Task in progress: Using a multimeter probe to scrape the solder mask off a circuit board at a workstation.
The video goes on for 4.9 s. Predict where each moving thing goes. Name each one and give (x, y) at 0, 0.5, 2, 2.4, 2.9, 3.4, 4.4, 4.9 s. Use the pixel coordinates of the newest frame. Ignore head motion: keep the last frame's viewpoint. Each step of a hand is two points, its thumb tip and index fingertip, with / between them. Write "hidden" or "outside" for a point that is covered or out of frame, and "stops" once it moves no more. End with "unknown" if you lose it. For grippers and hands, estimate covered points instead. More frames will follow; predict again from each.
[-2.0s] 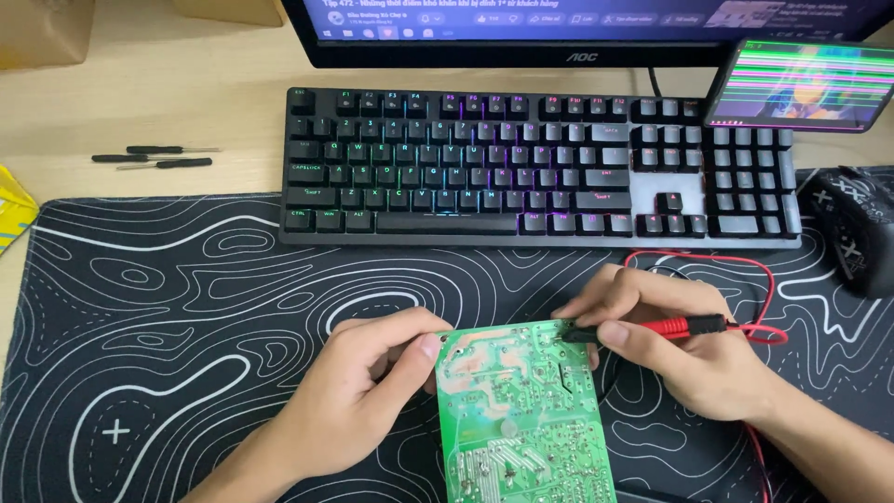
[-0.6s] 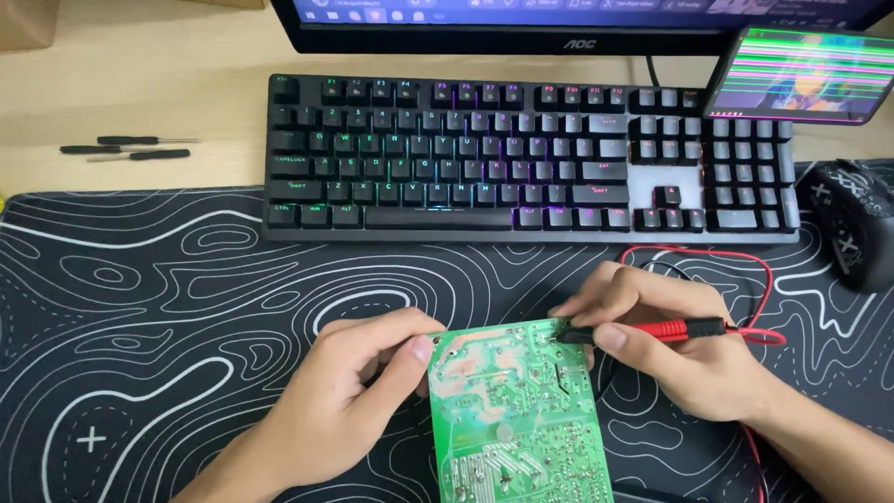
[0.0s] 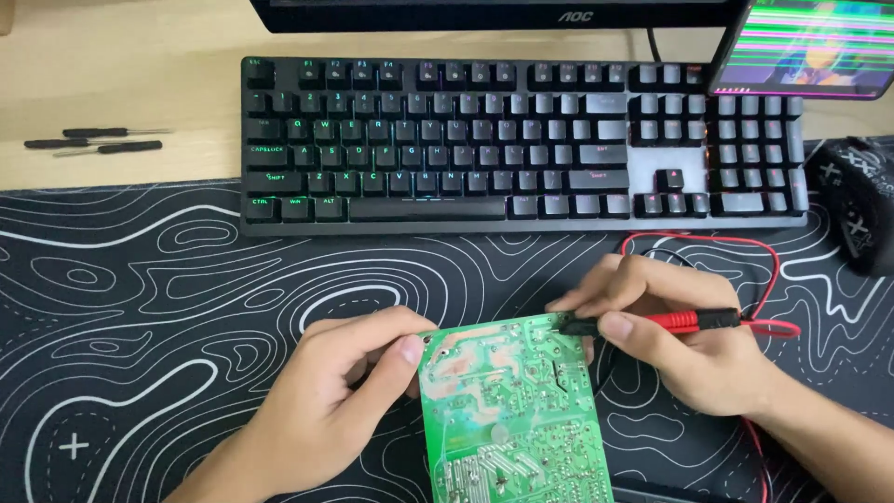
red and black multimeter probes: (652, 323) (654, 325) (656, 319) (664, 317) (673, 330) (672, 345) (680, 341) (679, 348)
right hand: (606, 314)/(604, 333) (603, 318)/(606, 337) (609, 317)/(592, 325) (618, 312)/(609, 326) (624, 321)/(621, 335) (618, 334)/(618, 338) (625, 330)/(639, 348) (618, 341)/(630, 348)

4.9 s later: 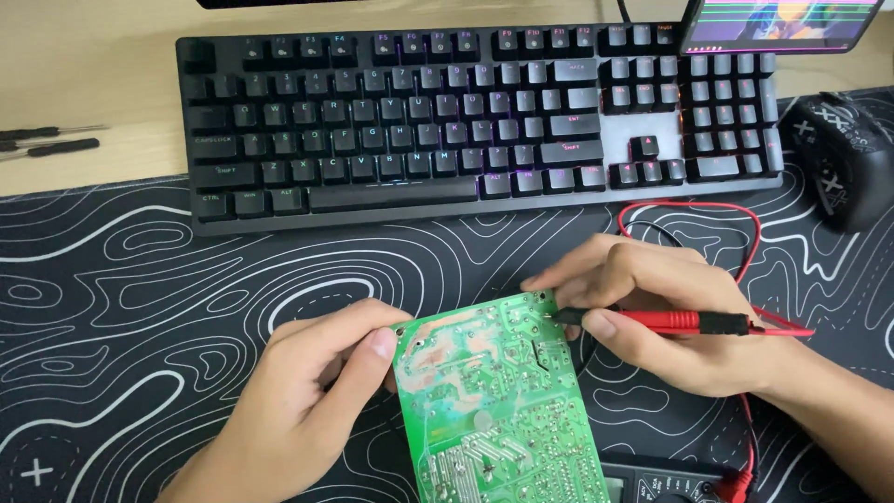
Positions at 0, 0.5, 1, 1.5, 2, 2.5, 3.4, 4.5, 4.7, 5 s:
red and black multimeter probes: (651, 321) (636, 322) (637, 316) (626, 317) (625, 318) (649, 301) (610, 309) (619, 406) (602, 424) (616, 423)
left hand: (389, 336)/(423, 360) (390, 337)/(423, 358) (390, 337)/(423, 358) (388, 337)/(422, 361) (391, 336)/(421, 360) (388, 338)/(419, 366) (378, 321)/(409, 347) stops
right hand: (589, 319)/(602, 325) (575, 322)/(583, 317) (576, 321)/(585, 319) (575, 319)/(571, 316) (574, 318)/(567, 316) (591, 308)/(587, 291) (595, 296)/(566, 324) (589, 407)/(561, 399) (566, 431)/(537, 414) (580, 422)/(551, 410)

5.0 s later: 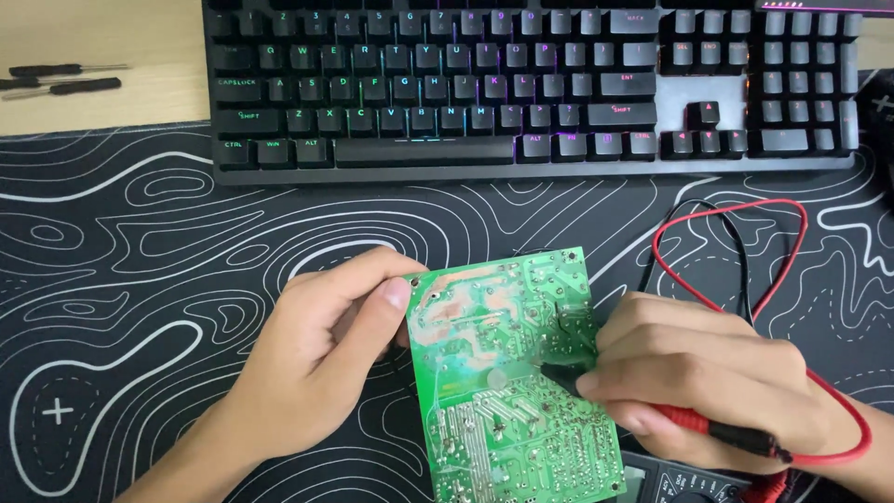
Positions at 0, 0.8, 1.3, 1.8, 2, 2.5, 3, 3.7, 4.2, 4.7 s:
red and black multimeter probes: (659, 409) (649, 439) (640, 436) (641, 434) (658, 449) (652, 434) (628, 421) (658, 436) (637, 435) (645, 428)
right hand: (618, 406)/(586, 390) (611, 431)/(584, 398) (598, 433)/(576, 400) (598, 420)/(577, 396) (637, 448)/(602, 414) (621, 433)/(585, 399) (596, 424)/(572, 389) (629, 431)/(600, 401) (610, 438)/(580, 401) (591, 429)/(579, 401)

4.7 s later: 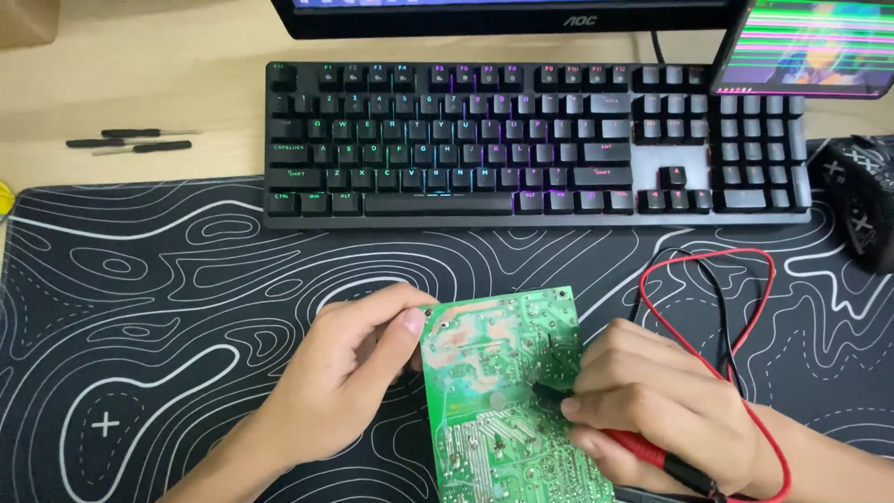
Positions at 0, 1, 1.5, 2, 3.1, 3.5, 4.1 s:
right hand: (577, 438)/(567, 415) (564, 416)/(535, 393) (568, 414)/(542, 394) (571, 408)/(555, 404) (571, 406)/(547, 389) (575, 406)/(550, 397) (569, 404)/(548, 396)

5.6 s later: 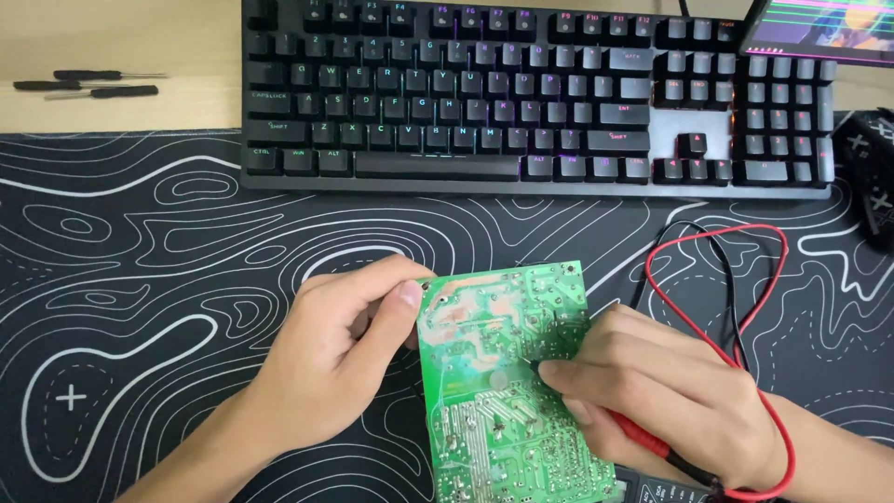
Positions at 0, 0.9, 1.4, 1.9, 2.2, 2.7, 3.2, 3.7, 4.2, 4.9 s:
red and black multimeter probes: (623, 425) (631, 429) (609, 417) (642, 428) (644, 433) (642, 415) (621, 397) (635, 322) (590, 307) (592, 301)
right hand: (569, 391)/(547, 375) (574, 392)/(552, 379) (548, 385)/(528, 364) (580, 395)/(557, 382) (582, 404)/(563, 384) (581, 393)/(564, 367) (560, 372)/(541, 352) (571, 303)/(537, 302) (523, 297)/(506, 317) (522, 297)/(502, 313)

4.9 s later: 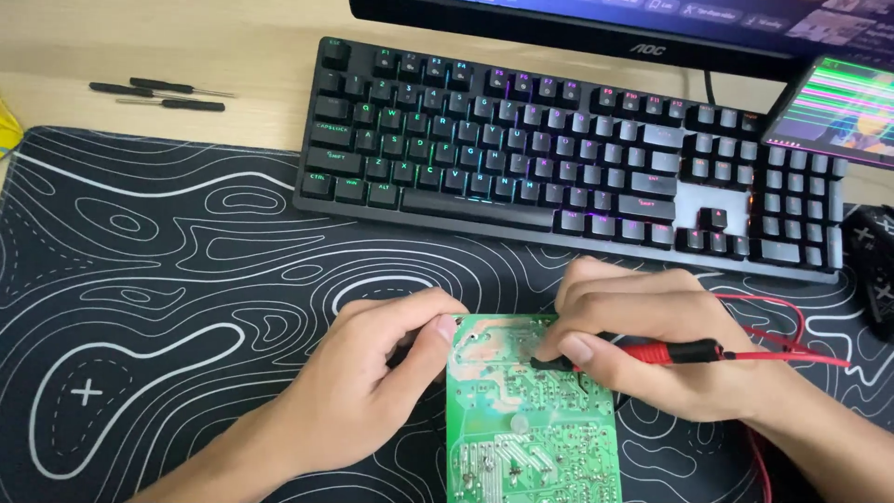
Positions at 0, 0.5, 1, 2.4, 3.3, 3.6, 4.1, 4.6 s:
red and black multimeter probes: (630, 356) (630, 359) (619, 403) (595, 404) stops
right hand: (566, 345)/(537, 357) (568, 347)/(541, 360) (555, 376)/(532, 364) (536, 366)/(522, 356) (542, 373)/(531, 363) (548, 372)/(542, 372) (550, 381)/(539, 367) (542, 373)/(528, 363)

